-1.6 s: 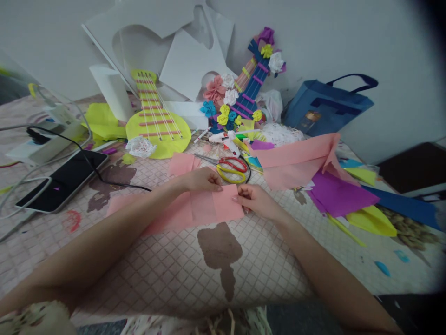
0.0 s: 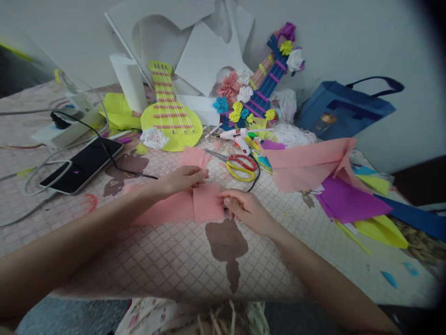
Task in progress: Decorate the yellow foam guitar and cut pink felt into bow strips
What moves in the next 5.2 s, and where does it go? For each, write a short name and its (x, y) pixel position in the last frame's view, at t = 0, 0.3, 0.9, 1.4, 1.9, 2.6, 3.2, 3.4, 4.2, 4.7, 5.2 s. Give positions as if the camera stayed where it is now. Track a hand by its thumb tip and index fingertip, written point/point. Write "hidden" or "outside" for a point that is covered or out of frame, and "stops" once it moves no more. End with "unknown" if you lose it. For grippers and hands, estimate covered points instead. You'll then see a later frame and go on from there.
long pink felt strip: (178, 207) (176, 208) (171, 203) (171, 208) (157, 202) (146, 197) stops
small pink felt piece: (194, 158) (194, 158) (204, 153) (201, 163) stops
left hand: (210, 174)/(207, 180) (204, 194)/(207, 181) (200, 146)/(200, 134) (186, 193)/(186, 186) unknown
right hand: (224, 199)/(216, 199) (222, 207)/(214, 203) (220, 211)/(212, 208) (219, 212)/(212, 210) (220, 213)/(212, 209) (219, 214)/(212, 210) (229, 203)/(219, 199) (227, 204)/(216, 198) (217, 223)/(209, 197) (219, 235)/(208, 204) (219, 237)/(207, 207)

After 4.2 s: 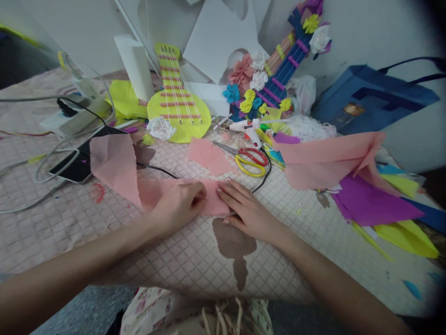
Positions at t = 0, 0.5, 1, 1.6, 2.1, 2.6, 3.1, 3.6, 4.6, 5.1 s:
long pink felt strip: (153, 193) (152, 193) (151, 191) (158, 196) (152, 189) (156, 191) (156, 191) (159, 203) (167, 209) (161, 205)
left hand: (202, 199)/(203, 201) (201, 200)/(203, 204) (199, 195)/(204, 194) (206, 238)/(222, 212) (194, 203)/(211, 192) (197, 219)/(210, 217) (196, 219)/(205, 217) (203, 235)/(214, 231) (207, 253)/(218, 248) (201, 228)/(215, 222)
right hand: (224, 219)/(216, 191) (226, 230)/(216, 199) (226, 233)/(215, 202) (236, 242)/(225, 209) (236, 239)/(225, 209) (237, 218)/(223, 211) (231, 212)/(222, 212) (239, 227)/(230, 225) (239, 261)/(225, 228) (240, 262)/(223, 233)

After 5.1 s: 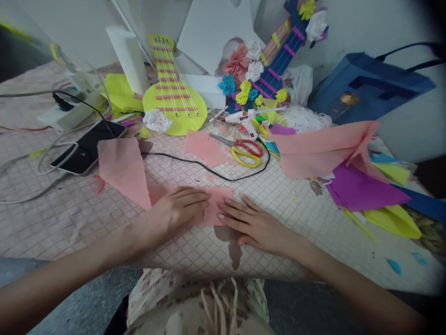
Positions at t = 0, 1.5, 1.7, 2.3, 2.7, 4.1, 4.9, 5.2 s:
left hand: (198, 213)/(211, 208) (215, 218)/(228, 208) (214, 219)/(226, 210) (224, 229)/(242, 219) (222, 222)/(238, 202) (224, 227)/(236, 218) (201, 230)/(220, 210) (197, 245)/(216, 217)
right hand: (235, 245)/(219, 219) (246, 243)/(232, 215) (243, 255)/(228, 225) (241, 257)/(227, 228) (242, 256)/(226, 227) (243, 247)/(231, 225) (243, 245)/(232, 225) (244, 219)/(234, 210)

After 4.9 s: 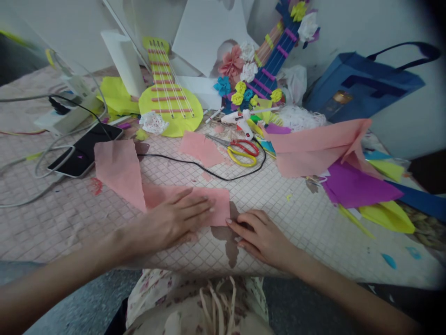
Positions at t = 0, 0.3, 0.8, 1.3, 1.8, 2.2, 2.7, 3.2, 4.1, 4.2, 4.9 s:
long pink felt strip: (159, 195) (156, 198) (160, 201) (158, 201) (153, 202) (153, 199) (156, 197) (161, 201) (179, 192) (185, 189) (285, 189)
left hand: (198, 230)/(216, 210) (194, 245)/(213, 216) (195, 244)/(211, 229) (186, 247)/(201, 233) (178, 245)/(192, 232) (193, 230)/(203, 212) (191, 223)/(205, 204) (193, 233)/(211, 216) (197, 233)/(210, 218) (200, 232)/(211, 212) (226, 203)/(235, 198)
right hand: (240, 244)/(228, 225) (240, 218)/(230, 209) (226, 194)/(229, 193) (218, 191)/(211, 186) (203, 184)/(206, 190) (214, 182)/(215, 180) (223, 188)/(221, 180) (227, 183)/(220, 186) (221, 193)/(219, 187) (228, 192)/(225, 186) (390, 149)/(389, 128)

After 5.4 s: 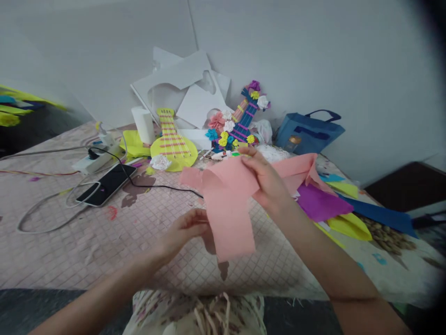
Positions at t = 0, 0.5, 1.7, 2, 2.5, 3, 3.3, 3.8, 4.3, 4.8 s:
long pink felt strip: (226, 195) (220, 211) (217, 221) stops
left hand: (210, 224)/(212, 216) (204, 192)/(205, 188) (204, 205)/(203, 198) (203, 204)/(202, 198) (203, 205)/(201, 198) (200, 204)/(200, 197) (200, 203)/(199, 200) (202, 204)/(201, 200) (212, 196)/(211, 197) (210, 196)/(209, 198)
right hand: (244, 158)/(244, 152) (225, 182)/(225, 177) (222, 200)/(221, 194) (222, 200)/(220, 195) (221, 199)/(220, 194) (224, 198)/(220, 195) (224, 197)/(219, 197) (222, 196)/(220, 197) (217, 196)/(217, 194) (216, 192)/(215, 196)

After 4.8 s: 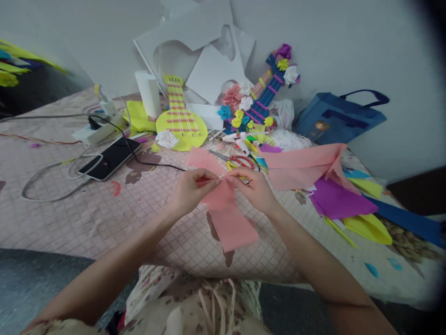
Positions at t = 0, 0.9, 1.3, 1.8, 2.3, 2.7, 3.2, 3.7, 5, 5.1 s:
long pink felt strip: (225, 210) (222, 210) (222, 210) (223, 209) (223, 209) (222, 209) (219, 205) (220, 203) (228, 203) (229, 203)
left hand: (221, 181)/(219, 183) (212, 179)/(214, 180) (216, 180)/(215, 176) (218, 178)/(218, 179) (207, 171)/(211, 172) (213, 180)/(211, 183) (212, 181)/(211, 182) (202, 177)/(199, 163) (209, 180)/(210, 170) (210, 179)/(209, 169)
right hand: (229, 177)/(226, 182) (226, 178)/(228, 181) (224, 178)/(226, 181) (229, 175)/(224, 179) (229, 175)/(228, 178) (231, 173)/(231, 176) (232, 174)/(229, 163) (228, 181)/(235, 159) (240, 176)/(238, 166) (239, 178)/(240, 164)

